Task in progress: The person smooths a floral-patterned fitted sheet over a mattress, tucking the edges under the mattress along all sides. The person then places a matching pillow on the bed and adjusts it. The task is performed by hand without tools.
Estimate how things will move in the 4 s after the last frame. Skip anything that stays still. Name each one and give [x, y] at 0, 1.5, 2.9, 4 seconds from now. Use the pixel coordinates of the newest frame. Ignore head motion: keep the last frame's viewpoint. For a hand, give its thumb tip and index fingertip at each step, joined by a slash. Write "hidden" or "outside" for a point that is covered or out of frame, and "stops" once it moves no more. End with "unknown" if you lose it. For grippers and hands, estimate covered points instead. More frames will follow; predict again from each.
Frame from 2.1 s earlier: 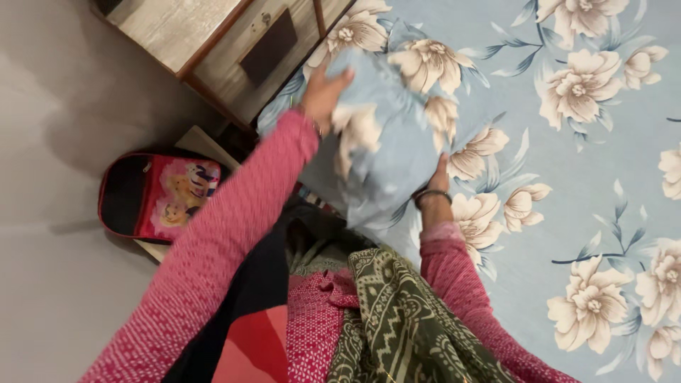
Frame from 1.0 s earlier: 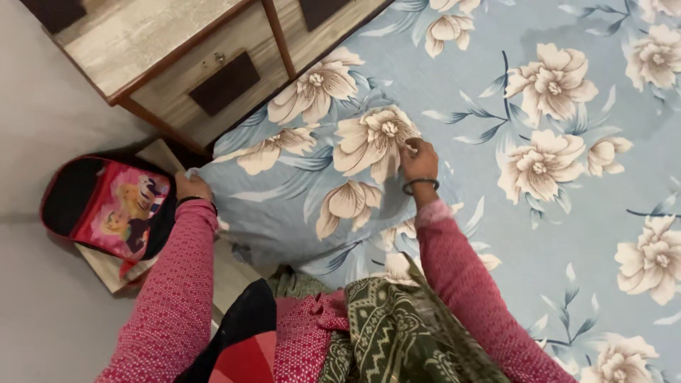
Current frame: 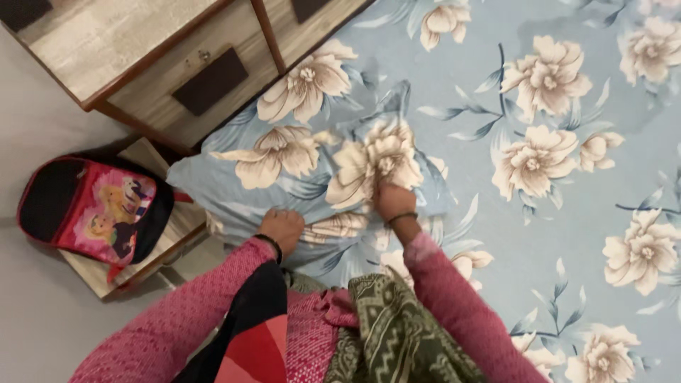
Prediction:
blue floral pillow: [314, 181] [313, 171] [317, 164] [319, 156]
left hand: [293, 226]/[296, 222] [273, 245]/[268, 245] [281, 184]/[264, 157] [333, 202]/[338, 178]
right hand: [375, 185]/[380, 190] [423, 199]/[408, 202] [316, 165]/[318, 140] [384, 137]/[396, 115]

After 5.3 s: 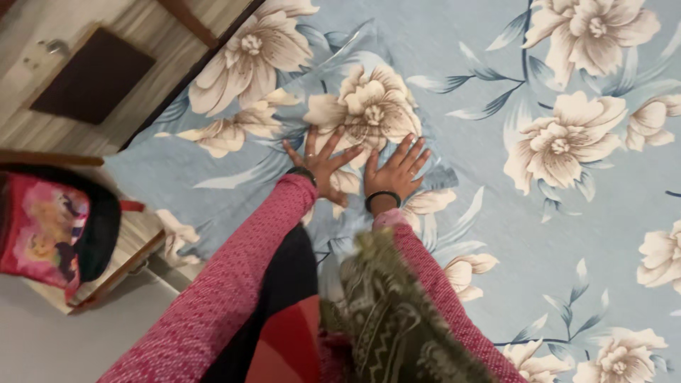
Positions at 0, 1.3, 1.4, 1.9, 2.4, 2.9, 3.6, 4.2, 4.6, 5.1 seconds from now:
blue floral pillow: [287, 154] [285, 172] [291, 176] [287, 184] [284, 182] [289, 182] [286, 189] [297, 160] outside outside
left hand: [344, 209]/[359, 148] [265, 265]/[249, 221] [256, 291]/[249, 259] [249, 256]/[242, 244] [260, 254]/[243, 229] [265, 237]/[276, 221] [201, 201]/[143, 189] [218, 202]/[219, 172] [173, 96]/[177, 31] outside
right hand: [374, 151]/[412, 135] [264, 253]/[255, 216] [284, 276]/[265, 245] [214, 256]/[202, 247] [163, 225]/[175, 198] [144, 222]/[167, 198] [291, 254]/[291, 232] [349, 187]/[341, 180] [378, 80]/[370, 63] outside

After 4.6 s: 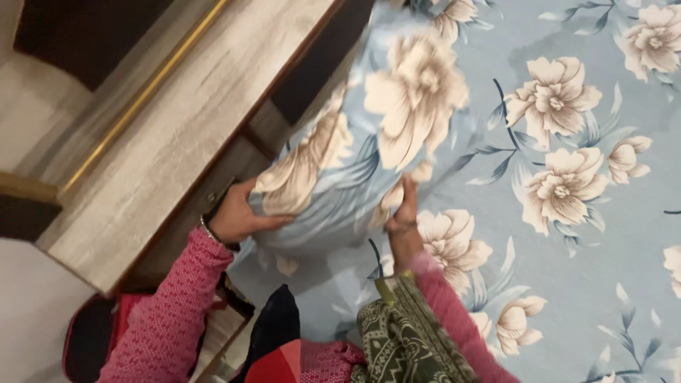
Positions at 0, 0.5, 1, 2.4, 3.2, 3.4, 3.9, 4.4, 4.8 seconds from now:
blue floral pillow: [362, 138] [354, 80] [346, 91] [350, 91] [355, 81] [347, 82] [347, 80] [343, 86] [353, 80]
left hand: [289, 222]/[285, 179] [319, 126]/[294, 91] [307, 124]/[272, 103] [373, 56]/[379, 22] [369, 88]/[385, 59] [329, 128]/[338, 94] [304, 175]/[326, 154] [327, 176]/[336, 145] [321, 109]/[305, 67]
right hand: [407, 176]/[398, 165] [392, 91]/[373, 93] [393, 95]/[379, 90] [343, 129]/[370, 113] [295, 166]/[316, 131] [289, 189]/[302, 152] [300, 187]/[327, 148] [353, 147]/[360, 134] [356, 145]/[354, 151]

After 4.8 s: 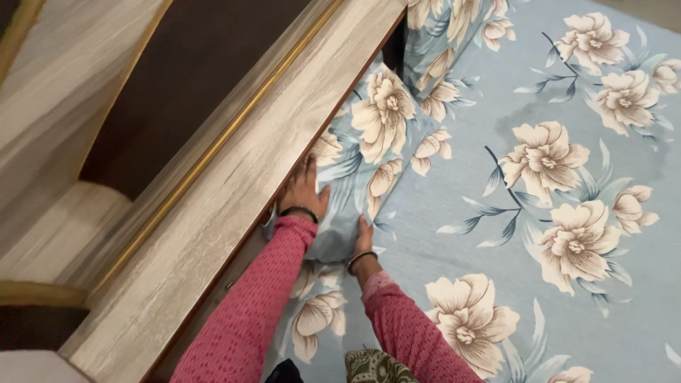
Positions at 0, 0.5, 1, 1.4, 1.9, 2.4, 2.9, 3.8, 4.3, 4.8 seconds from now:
blue floral pillow: [356, 160] [359, 163] [364, 150] [365, 144] [361, 151] [344, 180] [344, 180] hidden hidden hidden
left hand: [330, 190]/[314, 156] [358, 136]/[332, 117] [375, 105]/[378, 80] [365, 99]/[377, 78] [322, 213]/[311, 175] [327, 262]/[329, 256] [342, 275]/[334, 252] [276, 326]/[245, 326] [287, 358]/[273, 361] [286, 356]/[276, 354]
right hand: [365, 218]/[363, 223] [394, 185]/[378, 187] [402, 147]/[402, 144] [393, 157]/[388, 157] [357, 219]/[338, 224] [353, 253]/[362, 238] [360, 361]/[348, 334] outside/[290, 347] outside outside

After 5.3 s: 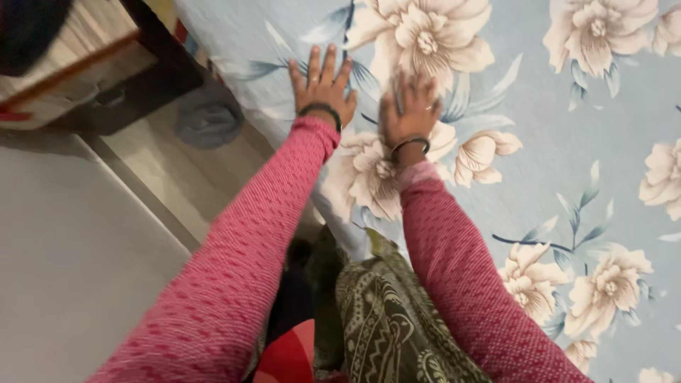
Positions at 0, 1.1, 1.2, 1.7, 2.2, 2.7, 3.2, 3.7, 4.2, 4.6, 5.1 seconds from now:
left hand: [347, 90]/[344, 51] [317, 160]/[293, 164] [330, 194]/[328, 190] [350, 250]/[358, 236] [408, 242]/[401, 210] [398, 246]/[395, 218] [432, 348]/[408, 314] [452, 306]/[445, 284] [453, 366]/[454, 345] [488, 341]/[486, 319] outside/[500, 361]
right hand: [376, 99]/[389, 71] [327, 236]/[321, 211] [344, 256]/[341, 238] [366, 250]/[374, 205] [361, 312]/[361, 274] [364, 289]/[357, 268] [453, 330]/[444, 312] [444, 332]/[444, 304] outside/[451, 376] [486, 342]/[486, 323] outside/[505, 373]

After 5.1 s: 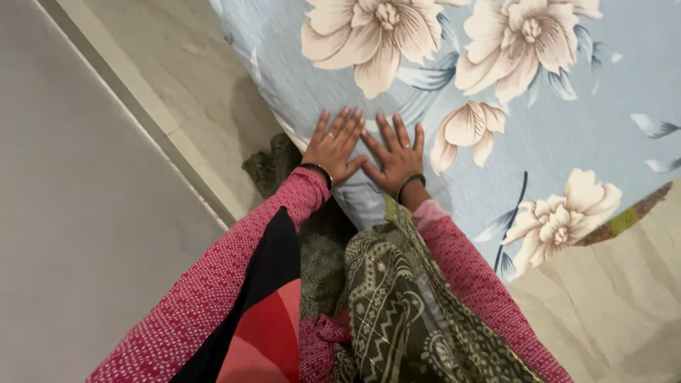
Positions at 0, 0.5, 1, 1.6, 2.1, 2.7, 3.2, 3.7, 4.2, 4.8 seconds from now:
left hand: [365, 159]/[360, 119] [370, 226]/[376, 198] [376, 170]/[382, 141] [382, 217]/[381, 194] [437, 238]/[432, 221] [457, 280]/[454, 255] [458, 283]/[454, 263] [492, 209]/[484, 188] [495, 253]/[488, 233] [513, 226]/[500, 206]
right hand: [362, 162]/[363, 131] [375, 234]/[378, 207] [372, 234]/[374, 209] [382, 255]/[384, 230] [466, 255]/[461, 249] [458, 261]/[451, 238] [458, 264]/[455, 247] [531, 177]/[521, 150] [553, 238]/[540, 219] [520, 227]/[508, 204]

